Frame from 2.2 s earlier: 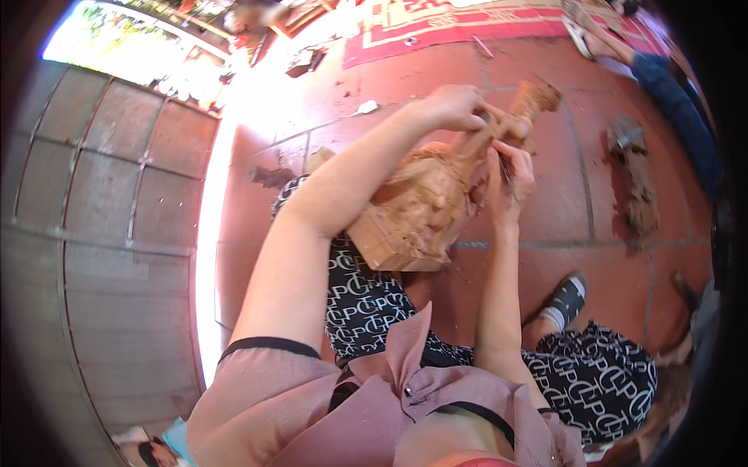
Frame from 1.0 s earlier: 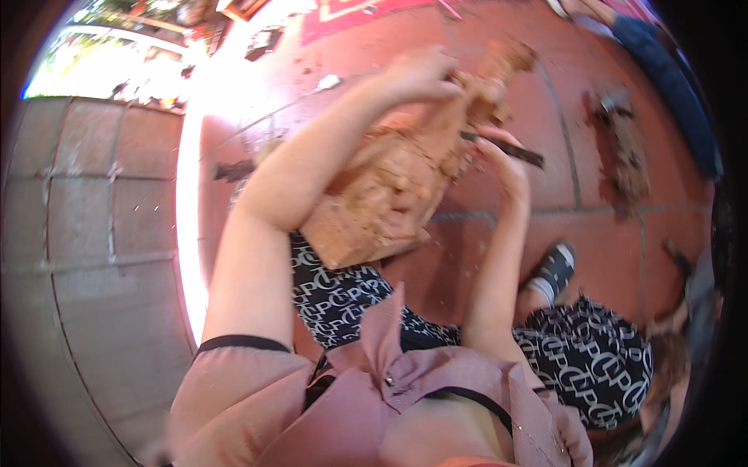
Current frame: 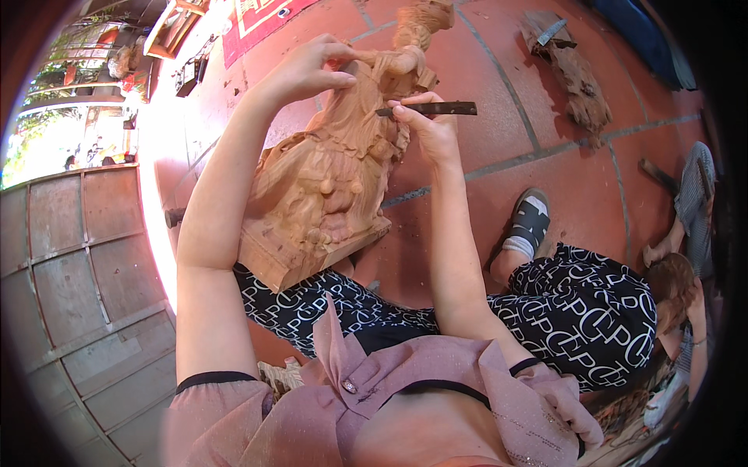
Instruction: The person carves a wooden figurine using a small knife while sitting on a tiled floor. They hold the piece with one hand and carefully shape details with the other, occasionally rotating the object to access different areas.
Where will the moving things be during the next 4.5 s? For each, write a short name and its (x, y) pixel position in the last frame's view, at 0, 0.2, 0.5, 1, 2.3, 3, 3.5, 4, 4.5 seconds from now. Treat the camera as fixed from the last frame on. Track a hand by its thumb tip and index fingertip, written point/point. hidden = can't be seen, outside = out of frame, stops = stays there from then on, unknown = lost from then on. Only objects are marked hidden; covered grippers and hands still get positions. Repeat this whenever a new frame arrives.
flat metal carving knife: (428, 109) (413, 113) (424, 111) (422, 111) (423, 107) (421, 109) (431, 109) (436, 109) (430, 109)
right hand: (392, 111)/(400, 105) (384, 121)/(391, 113) (395, 115)/(399, 108) (398, 111)/(404, 103) (398, 106)/(403, 99) (401, 107)/(406, 101) (412, 105)/(415, 105) stops

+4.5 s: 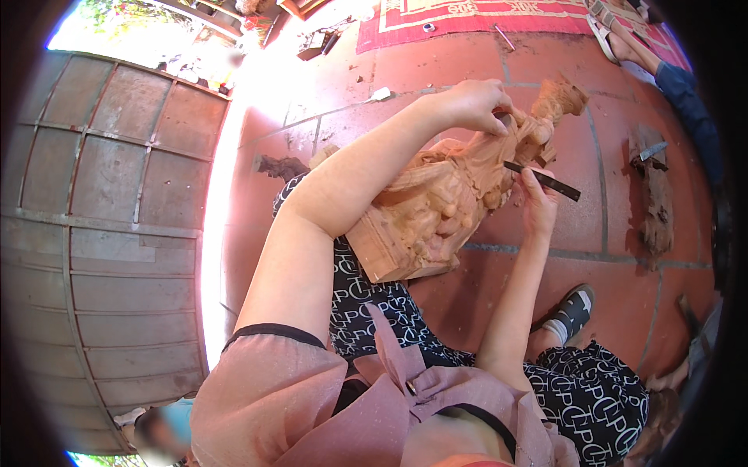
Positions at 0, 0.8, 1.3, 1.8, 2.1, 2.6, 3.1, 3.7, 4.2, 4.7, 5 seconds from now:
flat metal carving knife: (542, 180) (545, 177) (545, 177) (540, 176) (539, 175) (549, 186) (543, 184) (550, 177) (554, 182) (524, 176) (522, 181)
left hand: (501, 133)/(507, 113) (501, 133)/(509, 112) (500, 131)/(506, 111) (502, 133)/(509, 112) (501, 133)/(508, 112) (501, 133)/(507, 113) (499, 131)/(506, 113) (492, 124)/(503, 109) (486, 109)/(488, 104) stops
right hand: (529, 170)/(533, 169) (529, 169)/(533, 168) (530, 167)/(534, 166) (527, 167)/(530, 168) (528, 167)/(530, 168) (535, 172)/(537, 174) (531, 172)/(532, 173) (543, 167)/(542, 169) (538, 172)/(540, 174) (502, 176)/(510, 178) (502, 180)/(511, 182)

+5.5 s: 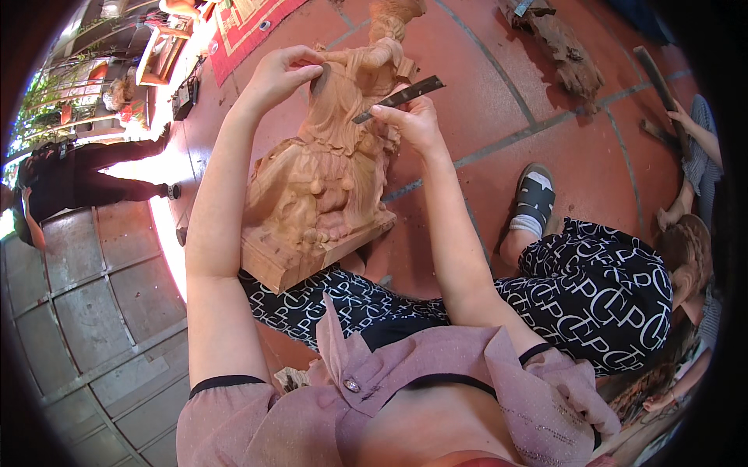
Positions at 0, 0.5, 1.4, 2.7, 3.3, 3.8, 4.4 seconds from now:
carved wooden figurine: (334, 154) (334, 155) (339, 145) (348, 136) (338, 150) stops
flat metal carving knife: (399, 99) (389, 103) (401, 89) (405, 153) (383, 173) (390, 169) (388, 166)
left hand: (319, 70)/(321, 64) (320, 70)/(321, 65) (320, 76)/(323, 67) (334, 61)/(337, 50) (331, 69)/(333, 54) stops
right hand: (371, 113)/(383, 112) (369, 117)/(380, 115) (369, 91)/(379, 89) (392, 149)/(400, 144) (375, 166)/(380, 163) stops

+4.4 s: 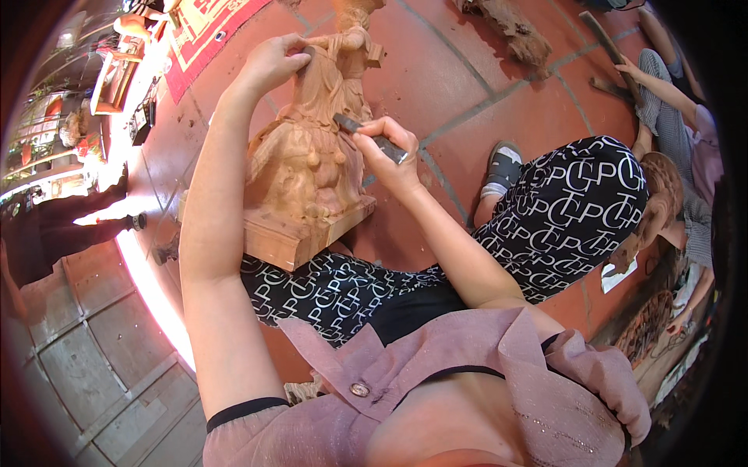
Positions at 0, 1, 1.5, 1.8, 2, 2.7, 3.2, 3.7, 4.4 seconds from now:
flat metal carving knife: (370, 137) (370, 135) (368, 125) (367, 126) (373, 131) (385, 122) (377, 130) (375, 117) (380, 112)
right hand: (360, 134)/(363, 133) (357, 130)/(363, 129) (358, 125)/(362, 123) (357, 127)/(363, 127) (361, 131)/(365, 130) (373, 120)/(372, 117) (380, 123)/(373, 120) (381, 115)/(374, 111) (377, 108)/(372, 103)

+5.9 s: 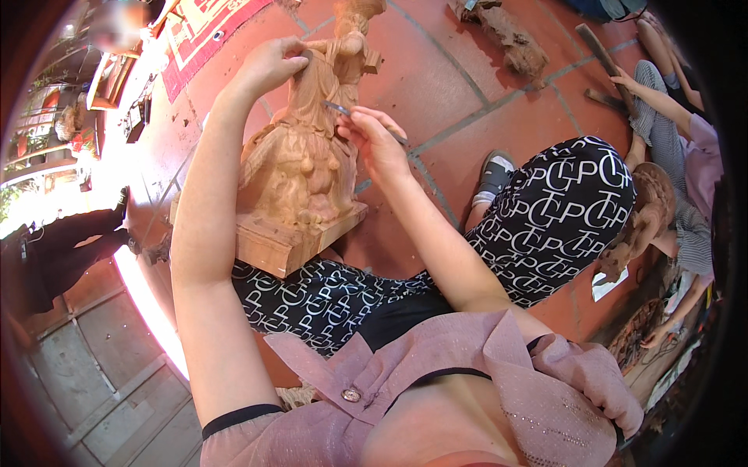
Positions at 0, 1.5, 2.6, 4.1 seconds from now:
carved wooden figurine: (309, 140) (340, 146) (345, 128) (345, 122)
flat metal carving knife: (365, 121) (331, 109) (300, 128) (303, 140)
left hand: (303, 60)/(303, 48) (359, 122)/(365, 98) (313, 127)/(313, 117) (312, 135)/(310, 128)
right hand: (357, 117)/(353, 113) (369, 92)/(358, 95) (314, 145)/(305, 129) (314, 147)/(305, 114)

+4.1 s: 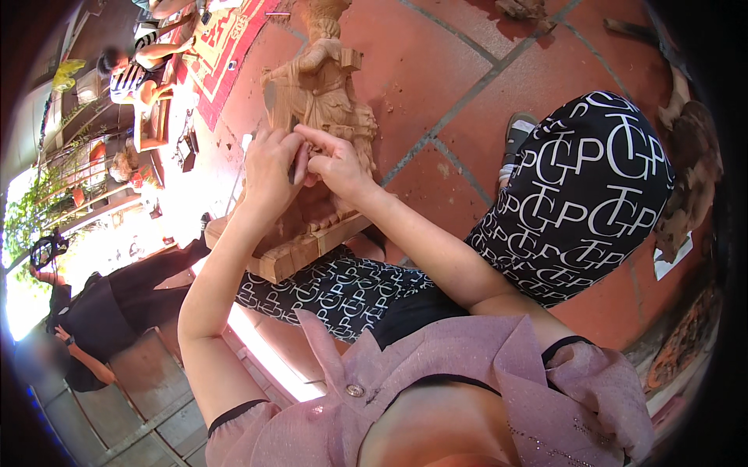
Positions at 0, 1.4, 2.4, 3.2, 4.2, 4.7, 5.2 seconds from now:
flat metal carving knife: (294, 158) (288, 162) (285, 144) (289, 143) (281, 142) (280, 135) (282, 149)
left hand: (301, 150)/(298, 145) (298, 156)/(296, 152) (294, 137)/(292, 133) (298, 140)/(293, 142) (290, 137)/(288, 134) (291, 131)/(291, 128) (290, 145)/(290, 142)
right hand: (308, 160)/(296, 130) (312, 165)/(296, 141) (303, 173)/(300, 129) (304, 173)/(296, 125) (312, 166)/(300, 152) stops

